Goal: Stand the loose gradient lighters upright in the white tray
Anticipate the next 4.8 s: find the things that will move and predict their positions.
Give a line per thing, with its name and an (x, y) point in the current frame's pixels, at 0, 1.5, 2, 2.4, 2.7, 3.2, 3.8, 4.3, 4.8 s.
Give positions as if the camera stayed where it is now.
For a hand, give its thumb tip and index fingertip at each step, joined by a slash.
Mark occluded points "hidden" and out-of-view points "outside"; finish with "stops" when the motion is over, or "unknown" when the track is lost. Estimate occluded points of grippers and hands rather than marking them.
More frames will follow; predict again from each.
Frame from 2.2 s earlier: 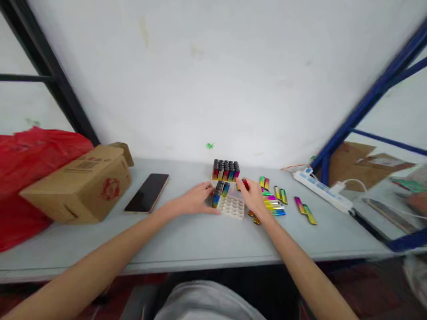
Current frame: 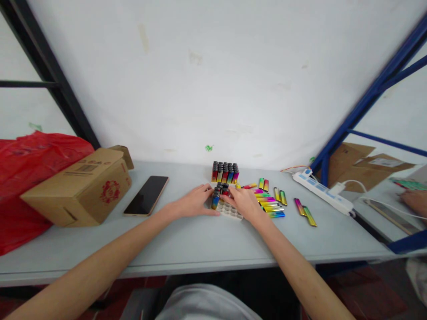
green gradient lighter: (261, 183) (247, 183) (243, 184) (242, 184) (241, 184) (229, 197) (224, 195) stops
red gradient lighter: (250, 187) (250, 187) (250, 187) (250, 187) (250, 187) (250, 187) (250, 187) (249, 188) (252, 177)
right hand: (220, 196)/(228, 197) (246, 169)/(247, 187) (241, 175)/(244, 190) unknown

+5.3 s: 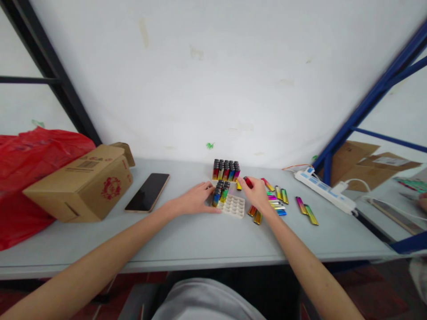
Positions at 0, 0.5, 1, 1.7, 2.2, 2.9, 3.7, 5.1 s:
red gradient lighter: (248, 182) (247, 183) (247, 183) (233, 197) (229, 195) (224, 196) stops
silver-gold gradient lighter: hidden hidden hidden hidden hidden (277, 208) (278, 192) (240, 187)
right hand: (238, 178)/(247, 190) (237, 178)/(245, 190) (239, 178)/(244, 188) (224, 194)/(234, 202) (220, 200)/(231, 203) (281, 211)/(272, 201) (282, 196)/(280, 195) (238, 179)/(241, 191)

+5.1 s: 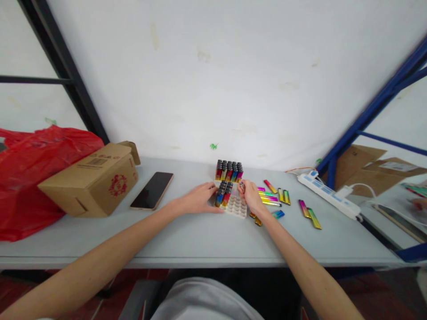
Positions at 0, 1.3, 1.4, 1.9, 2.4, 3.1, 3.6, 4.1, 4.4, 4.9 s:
silver-gold gradient lighter: (242, 188) (237, 193) (234, 198) (228, 199) stops
magenta gradient lighter: (261, 189) (261, 189) (261, 189) (261, 189) (259, 189) (257, 188) (256, 179) (256, 181) stops
right hand: (241, 180)/(244, 192) (235, 186)/(238, 187) (232, 190)/(236, 191) (228, 196)/(235, 197) (236, 189)/(241, 196) (254, 185)/(252, 186) (250, 177)/(256, 185) unknown

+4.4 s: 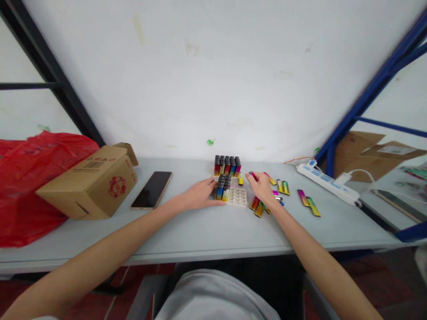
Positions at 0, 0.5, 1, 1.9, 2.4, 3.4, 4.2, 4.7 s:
magenta gradient lighter: (254, 176) (253, 176) (247, 173) (235, 180) stops
green gradient lighter: (286, 188) (286, 188) (286, 188) (286, 188) (283, 181) (278, 170) (254, 178) (253, 178)
right hand: (245, 173)/(253, 184) (243, 172)/(253, 184) (242, 172)/(246, 181) (233, 185)/(236, 188) (267, 174)/(266, 171) (274, 165)/(273, 167) (246, 175)/(254, 186) (246, 175)/(250, 185)

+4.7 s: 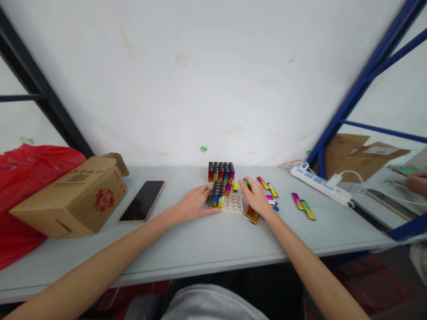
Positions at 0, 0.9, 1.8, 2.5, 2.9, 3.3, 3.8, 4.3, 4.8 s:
green gradient lighter: (248, 184) (229, 190) stops
magenta gradient lighter: (298, 201) (298, 201) (286, 195) (269, 195) stops
green gradient lighter: (308, 210) (308, 210) hidden (285, 198) (267, 170) (250, 181) (250, 185) (248, 185) (232, 193)
right hand: (240, 181)/(245, 191) (227, 192)/(233, 196) (286, 197)/(288, 196) (280, 197)/(281, 197) (260, 169)/(260, 175) (243, 176)/(251, 188) (241, 181)/(250, 193) (240, 181)/(242, 188) (231, 189)/(238, 198)

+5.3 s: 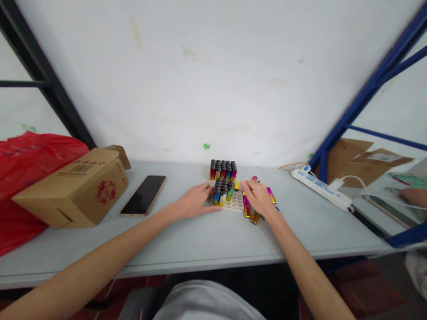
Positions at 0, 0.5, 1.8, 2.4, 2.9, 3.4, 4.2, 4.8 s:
red gradient lighter: (254, 180) (253, 181) (246, 183) (246, 184) (242, 181) (231, 196) stops
right hand: (241, 184)/(245, 194) (255, 177)/(259, 177) (244, 172)/(248, 187) (246, 172)/(247, 189) (240, 178)/(239, 182) (230, 193)/(239, 195) (227, 197)/(239, 200) (244, 208)/(244, 201)

